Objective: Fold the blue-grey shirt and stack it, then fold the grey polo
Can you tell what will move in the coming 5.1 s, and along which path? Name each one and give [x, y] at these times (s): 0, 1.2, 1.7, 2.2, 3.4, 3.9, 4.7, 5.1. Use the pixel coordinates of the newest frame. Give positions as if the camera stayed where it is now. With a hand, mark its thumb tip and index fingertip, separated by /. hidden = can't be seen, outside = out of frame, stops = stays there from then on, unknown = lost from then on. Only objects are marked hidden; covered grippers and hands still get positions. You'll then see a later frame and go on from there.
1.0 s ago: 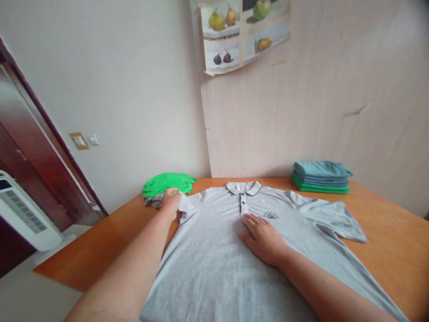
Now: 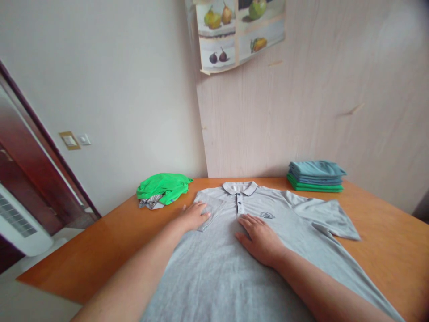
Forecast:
grey polo shirt: [235, 247] [235, 247] [235, 247] [235, 247] [235, 247] [253, 250] stops
left hand: [209, 212]/[208, 207] [221, 191]/[223, 189] [216, 191]/[215, 190] [220, 194]/[216, 190] [246, 228]/[238, 213] stops
right hand: [238, 234]/[237, 221] [238, 234]/[236, 221] [238, 234]/[236, 220] [238, 234]/[237, 220] [254, 214]/[249, 204] [323, 197]/[320, 201] [324, 191]/[325, 192] [283, 188]/[287, 192]

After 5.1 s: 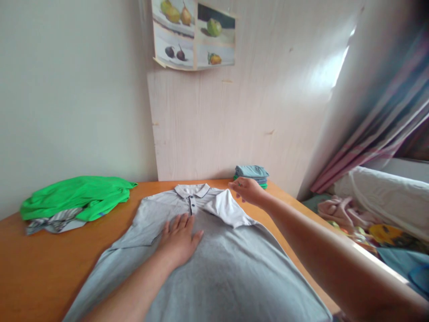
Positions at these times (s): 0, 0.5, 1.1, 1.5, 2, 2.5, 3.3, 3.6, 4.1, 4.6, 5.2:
right hand: [232, 189]/[235, 192] [236, 214]/[235, 208] [221, 207]/[224, 199] [215, 198]/[220, 193] [209, 197]/[215, 190] [206, 199]/[210, 192] [225, 217]/[227, 206] [235, 228]/[235, 216] [260, 258]/[256, 239] [265, 263]/[263, 242] [273, 290]/[265, 261]

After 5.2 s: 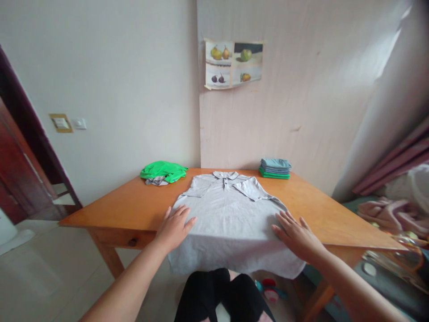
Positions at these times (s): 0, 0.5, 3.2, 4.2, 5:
grey polo shirt: [228, 216] [228, 216] [228, 218] [227, 203] [227, 199]
left hand: [194, 219]/[191, 210] [178, 225]/[177, 221] unknown
right hand: [276, 229]/[274, 217] [310, 233]/[308, 238] [395, 183]/[347, 172] [273, 173]/[270, 172] [269, 175]/[266, 174]

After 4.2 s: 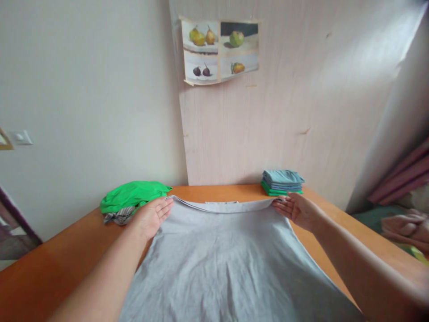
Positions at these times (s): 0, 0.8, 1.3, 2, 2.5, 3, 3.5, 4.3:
grey polo shirt: [225, 255] [224, 245] [228, 246] [225, 241] [224, 238] [229, 242] stops
left hand: [164, 201]/[167, 198] [168, 197]/[168, 197] [190, 202]/[188, 202] [205, 209]/[202, 205] [203, 203]/[203, 201] [205, 201]/[207, 200] [219, 213]/[212, 204] [213, 210]/[209, 202]
right hand: [286, 196]/[283, 196] [278, 196]/[274, 195] [266, 200]/[266, 199] [243, 206]/[240, 203] [242, 200]/[243, 201] [238, 199]/[238, 199] [229, 211]/[232, 202] [264, 204]/[266, 203]

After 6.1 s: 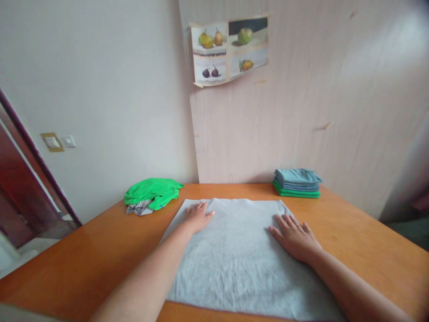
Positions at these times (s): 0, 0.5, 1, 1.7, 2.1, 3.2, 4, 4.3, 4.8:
left hand: [213, 211]/[207, 204] [198, 214]/[190, 208] [218, 235]/[215, 223] [234, 254]/[226, 234] [232, 252]/[226, 233] [193, 263]/[187, 240] [196, 272]/[189, 245] [196, 274]/[190, 246] [215, 271]/[211, 247]
right hand: [271, 229]/[276, 218] [271, 228]/[276, 217] [262, 228]/[267, 215] [282, 251]/[283, 237] [315, 246]/[308, 242] [271, 276]/[269, 252] [277, 277]/[280, 250] [296, 259]/[293, 240] [366, 270]/[360, 277]

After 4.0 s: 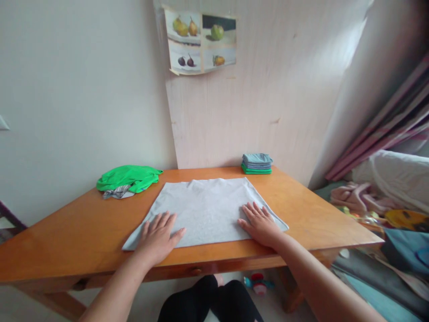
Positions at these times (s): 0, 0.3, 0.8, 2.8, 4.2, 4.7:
grey polo shirt: [209, 207] [209, 207] [209, 207] [224, 194] [204, 181] [207, 204]
left hand: [181, 230]/[174, 215] [181, 231]/[174, 215] [197, 225]/[193, 213] [193, 116]/[192, 116] [150, 180]/[148, 182] [146, 220]/[138, 218]
right hand: [239, 222]/[242, 208] [251, 207]/[251, 200] [285, 206]/[283, 211] [251, 210]/[248, 211] [253, 184]/[247, 179] [270, 219]/[258, 212]

